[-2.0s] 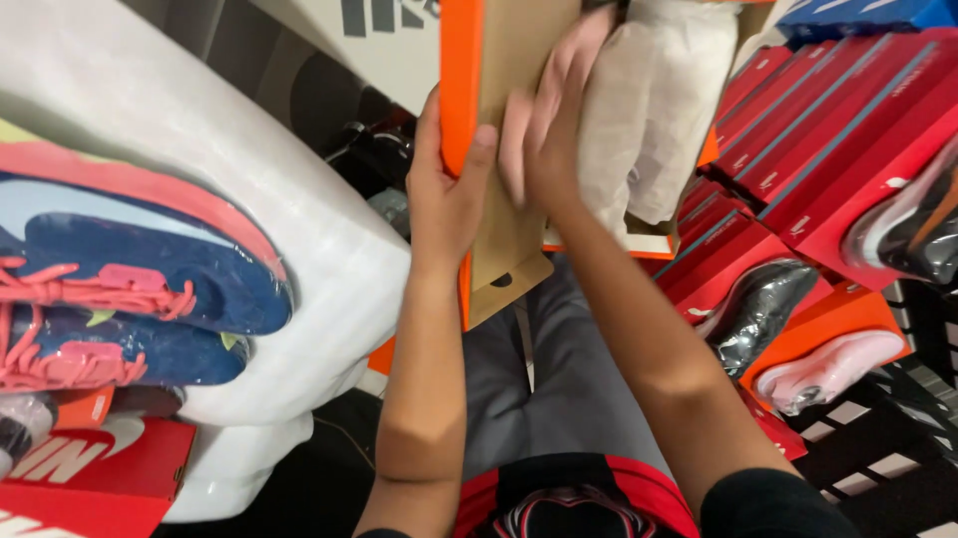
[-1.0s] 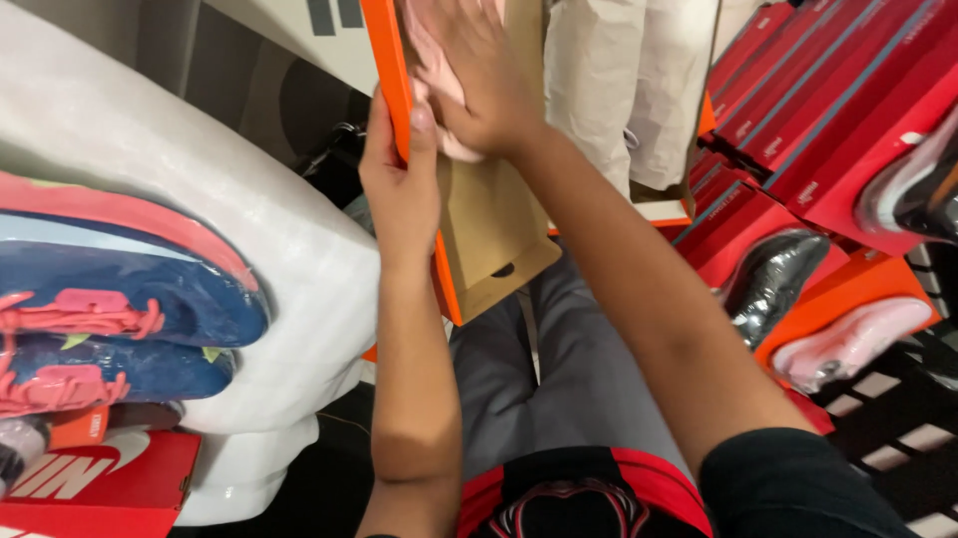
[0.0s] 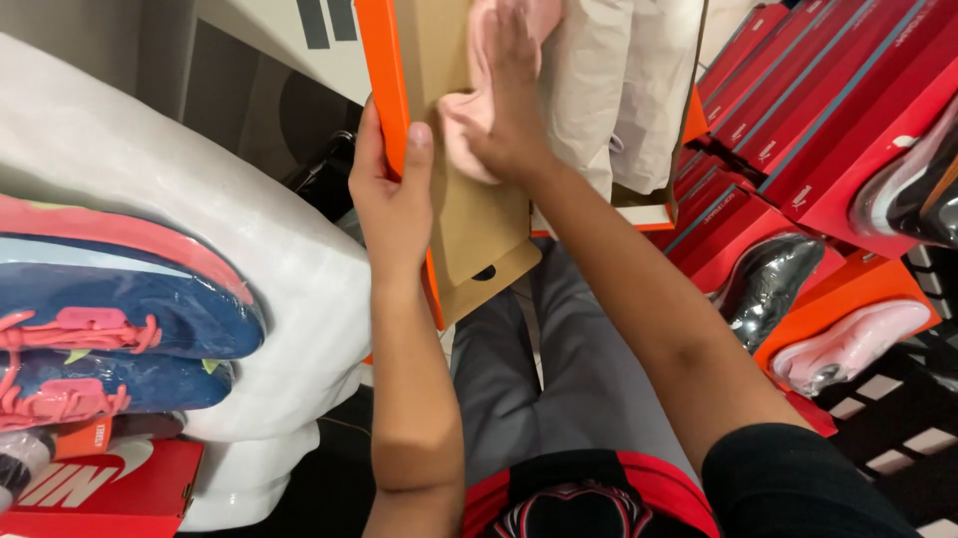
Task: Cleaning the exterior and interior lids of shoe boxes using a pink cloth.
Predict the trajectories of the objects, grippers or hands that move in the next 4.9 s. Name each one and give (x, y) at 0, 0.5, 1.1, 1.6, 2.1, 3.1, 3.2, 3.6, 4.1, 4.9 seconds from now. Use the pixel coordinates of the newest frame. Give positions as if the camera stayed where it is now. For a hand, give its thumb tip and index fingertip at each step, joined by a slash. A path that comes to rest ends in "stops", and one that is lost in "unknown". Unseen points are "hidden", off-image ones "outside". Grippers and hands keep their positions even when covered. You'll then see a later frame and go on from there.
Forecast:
pink cloth: (486, 90) (482, 117) (459, 178) (448, 81) (463, 154) (705, 312) (674, 336) (614, 260) (647, 302) hidden
orange Nike shoe box: (531, 131) (524, 136) (519, 134) (515, 138) (519, 135) (636, 136) (615, 117) (600, 126) (587, 153) (712, 380)
left hand: (414, 126)/(391, 86) (392, 113)/(373, 78) (390, 112)/(375, 79) (406, 117)/(383, 81) (399, 111)/(377, 77) (573, 120)/(545, 73) (573, 108)/(532, 64) (557, 113)/(531, 88) (552, 241)/(515, 208) (453, 413)/(431, 382)
right hand: (450, 117)/(478, 57) (446, 224)/(463, 104) (456, 260)/(434, 197) (435, 81)/(463, 22) (434, 230)/(429, 167) (724, 298)/(726, 294) (709, 315)/(699, 313) (647, 220)/(631, 203) (677, 254)/(636, 242) (756, 290)/(734, 277)

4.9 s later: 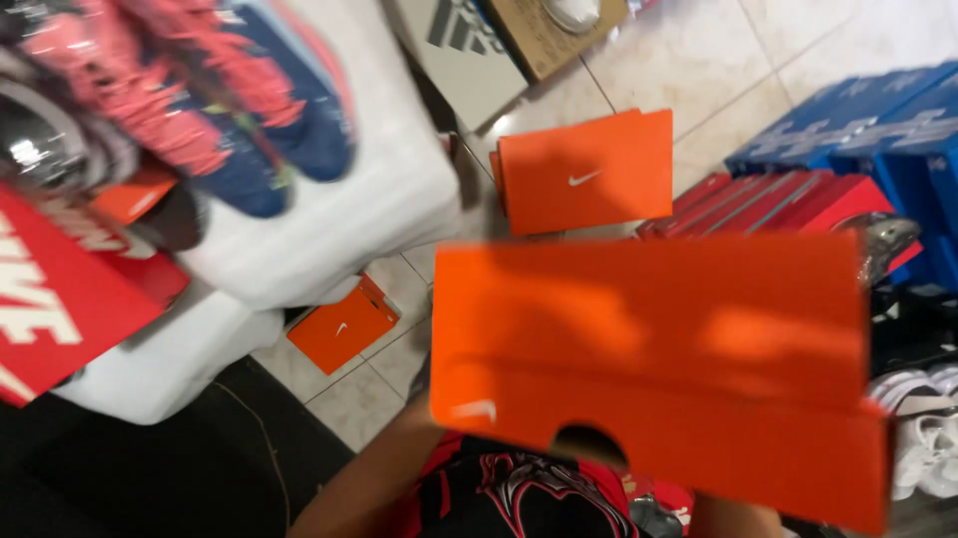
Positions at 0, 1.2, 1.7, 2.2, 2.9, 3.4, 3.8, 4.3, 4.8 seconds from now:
pink cloth: hidden (423, 398) (391, 351) (385, 318) (370, 327) (370, 324) (357, 333) (380, 317) (379, 323)
orange Nike shoe box: (651, 374) (259, 504) (269, 414) (307, 374) (297, 377) (308, 367) (294, 376) (303, 368) (308, 364)
left hand: (457, 317)/(444, 291) (349, 523)/(341, 498) (304, 417)/(328, 402) (343, 375)/(349, 363) (332, 372)/(352, 356) (353, 360)/(364, 349) (344, 365)/(357, 353) (344, 365)/(356, 349) (358, 359)/(366, 348)
right hand: (687, 341)/(673, 328) (406, 386)/(389, 361) (377, 342)/(375, 337) (370, 312)/(368, 305) (345, 315)/(360, 315) (344, 312)/(357, 318) (334, 323)/(345, 319) (356, 301)/(369, 313) (351, 308)/(366, 309)

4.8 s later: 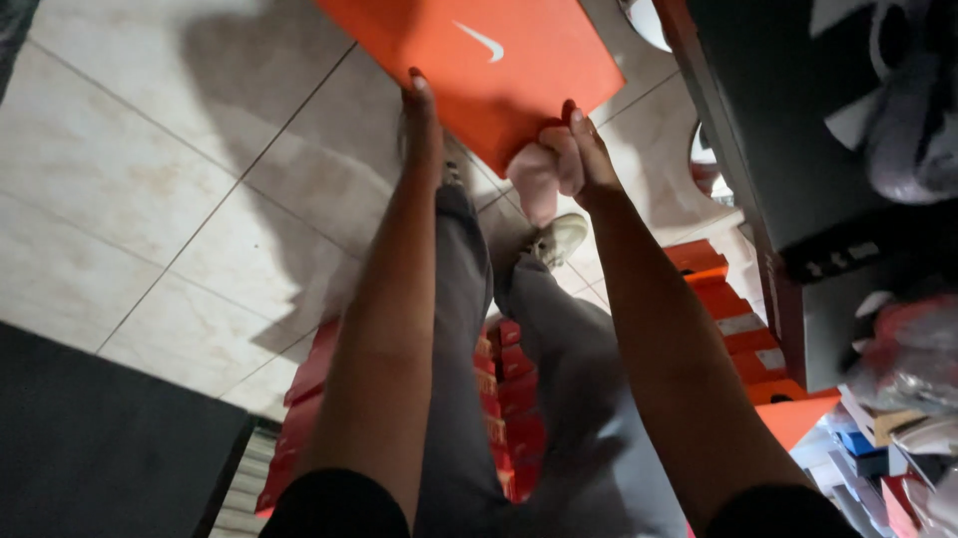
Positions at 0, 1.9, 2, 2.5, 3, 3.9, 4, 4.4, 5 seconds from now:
pink cloth: (542, 172) (400, 213) (403, 190) (408, 159) (543, 358) (643, 385) (643, 380) outside outside
orange Nike shoe box: (479, 48) (507, 95) (489, 71) (509, 108) (626, 274) hidden hidden hidden hidden
orange Nike shoe box: (793, 415) hidden hidden hidden hidden (758, 430) (759, 429) outside outside
left hand: (415, 83)/(421, 74) (535, 61)/outside (530, 41)/outside (532, 48)/(559, 10) (552, 347)/(577, 331) (769, 390)/(759, 338) (773, 388)/(753, 347) (845, 488)/(833, 444) outside
right hand: (580, 114)/(555, 125) (403, 210)/(415, 207) (440, 166)/(424, 167) (462, 146)/(443, 132) (563, 367)/(562, 340) (642, 398)/(638, 398) (644, 391)/(643, 399) outside outside

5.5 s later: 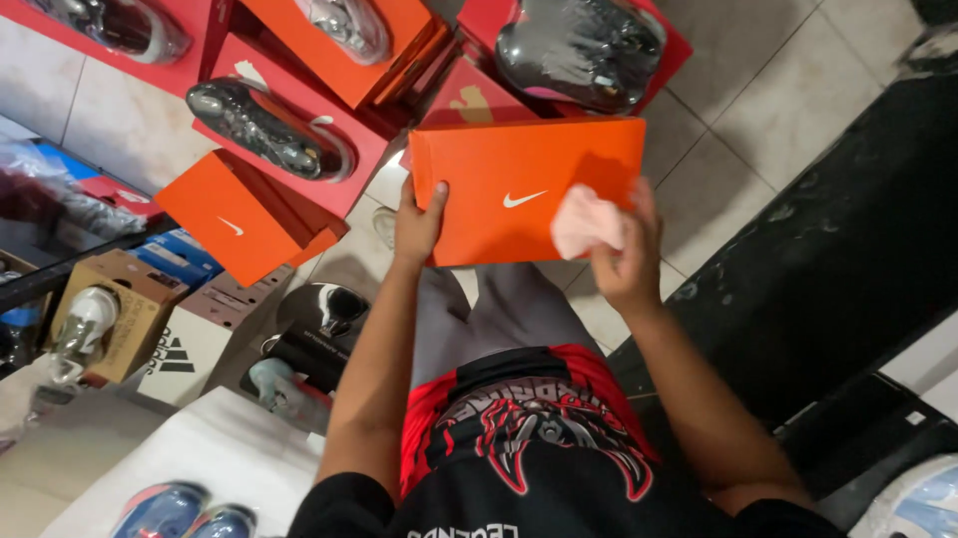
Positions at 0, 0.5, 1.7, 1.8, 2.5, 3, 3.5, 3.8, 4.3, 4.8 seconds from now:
pink cloth: (587, 223) (514, 198) (443, 128) (505, 139) (549, 137) (467, 137) (506, 135) (443, 134) (456, 151) (471, 164)
left hand: (445, 182)/(415, 169) (420, 181)/(417, 168) (427, 178)/(407, 177) (426, 177)/(407, 176) (426, 170)/(411, 174) (423, 169)/(407, 172) (421, 166)/(407, 174) (416, 168)/(409, 162) (367, 163)/(405, 157) (381, 161)/(418, 155)
right hand: (591, 239)/(604, 212) (453, 235)/(451, 199) (438, 153)/(421, 120) (493, 158)/(468, 122) (538, 162)/(513, 123) (469, 162)/(445, 118) (495, 160)/(477, 123) (433, 163)/(419, 120) (421, 210)/(424, 172) (443, 212)/(456, 168)

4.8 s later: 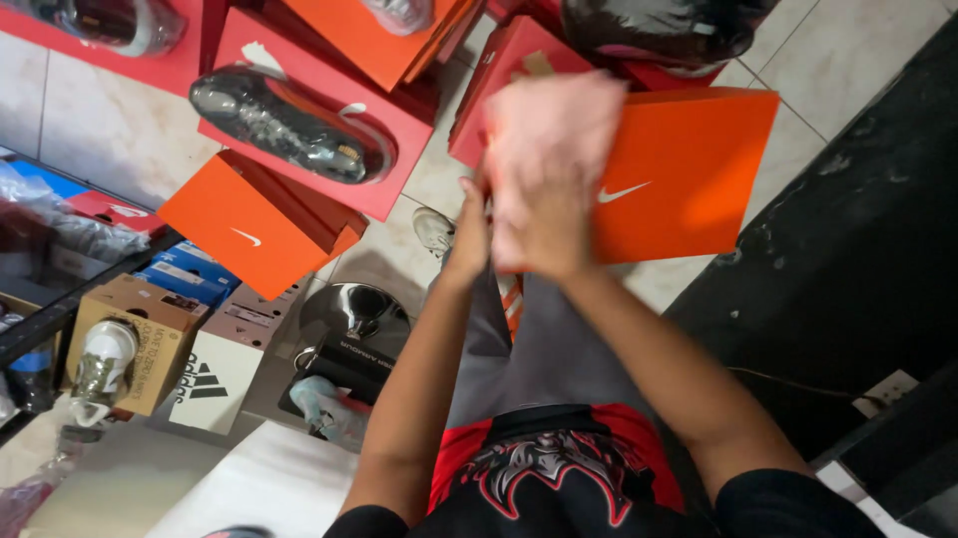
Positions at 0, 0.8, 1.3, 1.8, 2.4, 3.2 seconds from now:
pink cloth: (551, 149) (744, 110) (751, 101) (777, 139) (734, 121) (715, 147)
orange Nike shoe box: (629, 179) (617, 177) (599, 171) (592, 175) (577, 179) (591, 172)
left hand: (460, 159)/(490, 145) (525, 157)/(486, 140) (528, 153)/(480, 152) (523, 156)/(476, 159) (524, 161)/(475, 161) (513, 156)/(481, 151)
right hand: (518, 209)/(534, 155) (651, 144)/(703, 98) (664, 156)/(710, 102) (743, 135)/(805, 90) (718, 144)/(722, 111) (706, 130)/(706, 113)

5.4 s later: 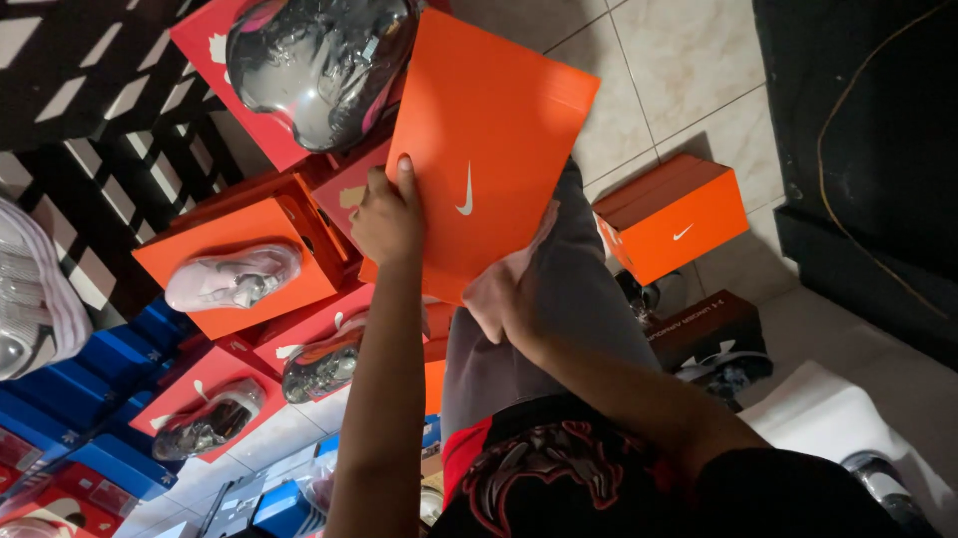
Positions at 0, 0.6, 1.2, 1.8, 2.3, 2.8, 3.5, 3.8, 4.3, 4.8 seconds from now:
pink cloth: (497, 291) (499, 300) (548, 233) (412, 356) (432, 328) (417, 323) (462, 411) (353, 300) (275, 200) (288, 153)
orange Nike shoe box: (476, 164) (473, 167) (440, 187) (455, 187) (459, 175) (455, 180) (423, 294) (387, 222) (348, 205) (331, 241)
left hand: (409, 165)/(390, 184) (413, 165)/(390, 182) (419, 206)/(390, 171) (432, 335)/(410, 330) (399, 325)/(412, 293) (394, 322)/(412, 290) (431, 424)/(446, 398) (363, 328)/(352, 310) (319, 179)/(291, 179) (339, 128)/(275, 112)
right hand: (520, 262)/(510, 282) (494, 282)/(500, 302) (580, 262)/(561, 247) (511, 202)/(417, 151) (510, 193)/(424, 143) (508, 202)/(426, 144) (397, 178)/(356, 161) (338, 80)/(307, 87) (329, 52)/(305, 60) (305, 70)/(285, 109)

